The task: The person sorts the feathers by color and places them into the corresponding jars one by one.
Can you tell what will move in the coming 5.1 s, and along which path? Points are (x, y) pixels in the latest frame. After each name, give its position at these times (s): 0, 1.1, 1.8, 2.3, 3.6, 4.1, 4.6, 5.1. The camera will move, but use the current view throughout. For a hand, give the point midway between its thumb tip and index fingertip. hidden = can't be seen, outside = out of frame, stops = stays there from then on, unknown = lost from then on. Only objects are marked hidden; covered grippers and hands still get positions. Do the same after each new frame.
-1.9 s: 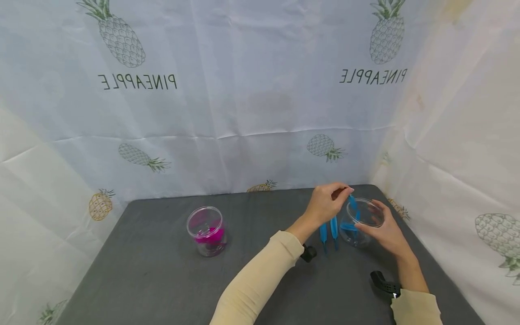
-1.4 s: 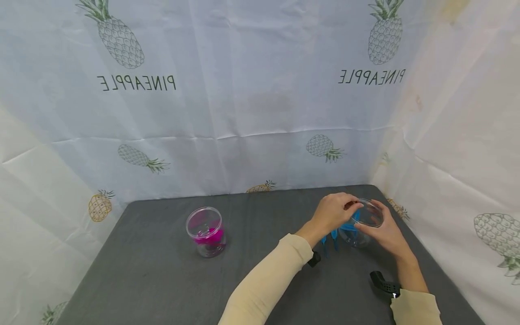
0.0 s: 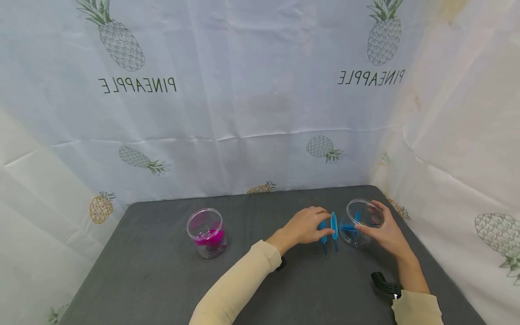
blue feather: (323, 237) (323, 237) (323, 235) (323, 233) hidden (332, 232) (334, 219) (344, 206)
left hand: (335, 227) (332, 253) (330, 253) (330, 254) (336, 236) (338, 220) (339, 206) (345, 193)

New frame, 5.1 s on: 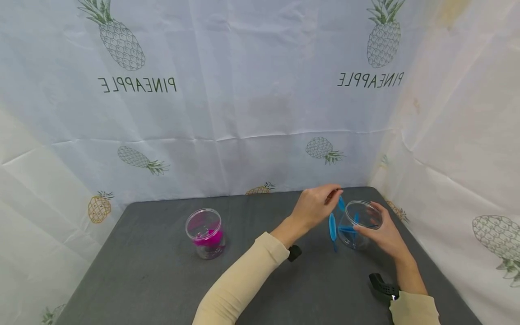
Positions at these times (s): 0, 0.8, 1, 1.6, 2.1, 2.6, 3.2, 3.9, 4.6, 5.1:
blue feather: (343, 207) (356, 216) (357, 217) (356, 222) (356, 224) (356, 223) hidden hidden hidden hidden
left hand: (344, 194) (363, 204) (362, 206) (367, 208) (365, 211) (351, 213) (343, 232) (340, 244) (341, 242) (344, 234)

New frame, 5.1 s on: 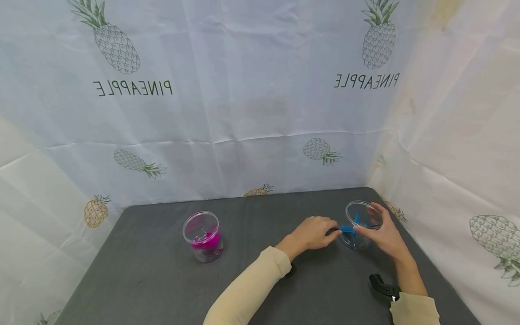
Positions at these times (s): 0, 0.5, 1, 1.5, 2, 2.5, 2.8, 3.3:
left hand: (342, 235) (345, 227) (347, 217) (355, 206) (365, 201) (366, 208) (363, 213) (362, 213)

